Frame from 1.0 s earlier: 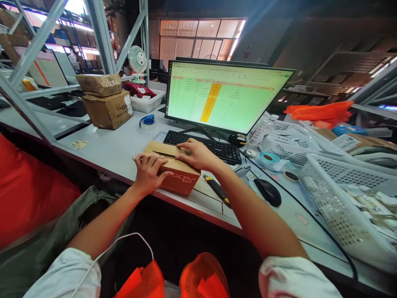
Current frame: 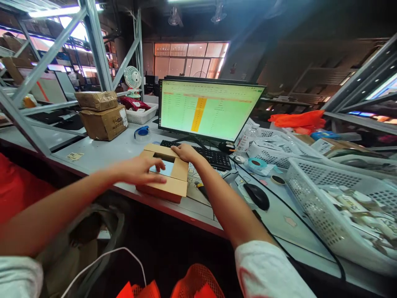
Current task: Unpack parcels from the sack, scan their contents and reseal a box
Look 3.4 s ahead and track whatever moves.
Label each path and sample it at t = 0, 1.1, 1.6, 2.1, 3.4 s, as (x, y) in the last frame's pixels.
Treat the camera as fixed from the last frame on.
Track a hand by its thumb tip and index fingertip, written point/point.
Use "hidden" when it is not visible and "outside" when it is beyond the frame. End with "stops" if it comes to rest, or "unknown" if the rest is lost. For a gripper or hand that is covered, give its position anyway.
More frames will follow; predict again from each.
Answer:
large brown cardboard box: (164, 175) (239, 232) hidden hidden hidden
pale blue product box: (163, 168) hidden hidden hidden (144, 172)
grey barcode scanner: (231, 179) (231, 179) (231, 179) (241, 188) (218, 192)
right hand: (170, 147)/(175, 156) outside/(352, 270) unknown

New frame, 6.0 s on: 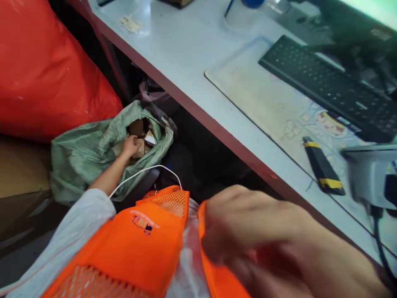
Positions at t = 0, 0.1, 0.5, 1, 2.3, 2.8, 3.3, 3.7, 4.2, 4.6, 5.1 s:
grey barcode scanner: (372, 174) (372, 174) (372, 174) (387, 164) outside hidden outside hidden hidden hidden hidden
black and yellow utility knife: (323, 167) (323, 167) (323, 167) (323, 167) (323, 167) (323, 167) (323, 167) (323, 167) (323, 167) (340, 151) (336, 162)
small brown cardboard box: (136, 147) (138, 147) (136, 135) (262, 109) (286, 137) (280, 137) (285, 109) (285, 108) (294, 110) (284, 115) (285, 118)
left hand: (141, 143)/(137, 139) (148, 143)/(142, 138) (136, 128)/(139, 129) (231, 139)/(270, 91) (258, 147)/(284, 98) (258, 146)/(275, 96) (294, 83)/(265, 94) (276, 80)/(270, 68) (295, 97)/(277, 73) (270, 127)/(272, 90) (269, 132)/(277, 92)

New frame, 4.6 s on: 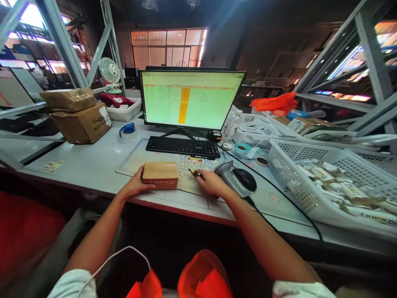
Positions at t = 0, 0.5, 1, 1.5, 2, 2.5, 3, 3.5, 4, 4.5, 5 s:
black and yellow utility knife: (199, 175) (196, 185) (201, 194) (180, 175) (171, 171) (169, 173) (168, 180) (170, 187) (172, 181) hidden hidden
small brown cardboard box: (160, 175) (161, 176) (162, 178) (153, 168) (154, 171) (153, 173) (155, 177) (152, 176) (157, 188) (158, 187) (162, 183)
left hand: (155, 186)/(150, 165) (156, 189)/(151, 166) (156, 188)/(150, 165) (156, 179)/(156, 155) (155, 180)/(155, 157) (154, 182)/(153, 160) (156, 184)/(154, 164) (154, 183)/(150, 163) (153, 199)/(145, 168) (147, 196)/(144, 168) (162, 192)/(159, 177)
right hand: (197, 177)/(192, 174) (186, 172)/(179, 168) (188, 184)/(181, 177) (176, 176)/(169, 159) (172, 175)/(164, 158) (171, 178)/(163, 160) (173, 185)/(165, 168) (178, 197)/(167, 180) (172, 184)/(156, 176) unknown

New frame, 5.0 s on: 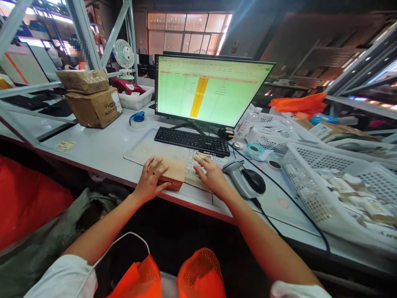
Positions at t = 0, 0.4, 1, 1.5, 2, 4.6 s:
clear bubble wrap: hidden hidden hidden (170, 171) (172, 169) (165, 159)
left hand: (169, 182)/(167, 167) (168, 181)/(167, 169) (165, 175)/(167, 167) (167, 176)/(170, 175) (165, 165)/(174, 166) (159, 166)/(155, 159)
right hand: (193, 168)/(190, 161) (171, 166)/(170, 161) (174, 150)/(180, 158) (175, 150)/(179, 159) (175, 150)/(176, 159) (180, 164)/(181, 154)

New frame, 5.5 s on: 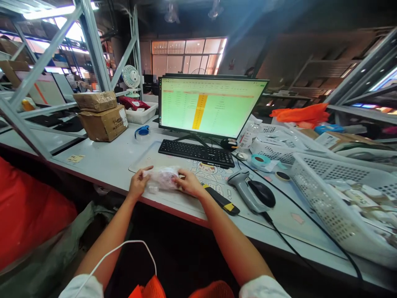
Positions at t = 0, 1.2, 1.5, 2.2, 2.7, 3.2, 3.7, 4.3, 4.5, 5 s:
grey barcode scanner: (246, 190) (226, 168) (205, 171) (240, 180) (241, 185) stops
round white container with blue label: (163, 178) (189, 181) (188, 182) (190, 180) (190, 180) (190, 180) (182, 169) (199, 239) (200, 243) (201, 245)
left hand: (150, 175)/(150, 174) (180, 188)/(189, 175) (185, 190)/(189, 176) (191, 191)/(190, 178) (189, 190)/(189, 179) (190, 189)/(189, 179) (183, 176)/(181, 169) (199, 262)/(191, 242) (199, 262)/(192, 248) (199, 263)/(192, 250)
right hand: (174, 179)/(173, 177) (225, 177)/(227, 179) (206, 180)/(211, 181) (238, 187)/(244, 185) (217, 162)/(215, 156) (206, 155)/(200, 142) (231, 231)/(218, 212) (202, 242)/(204, 217) (198, 245)/(203, 220) (203, 250)/(204, 223)

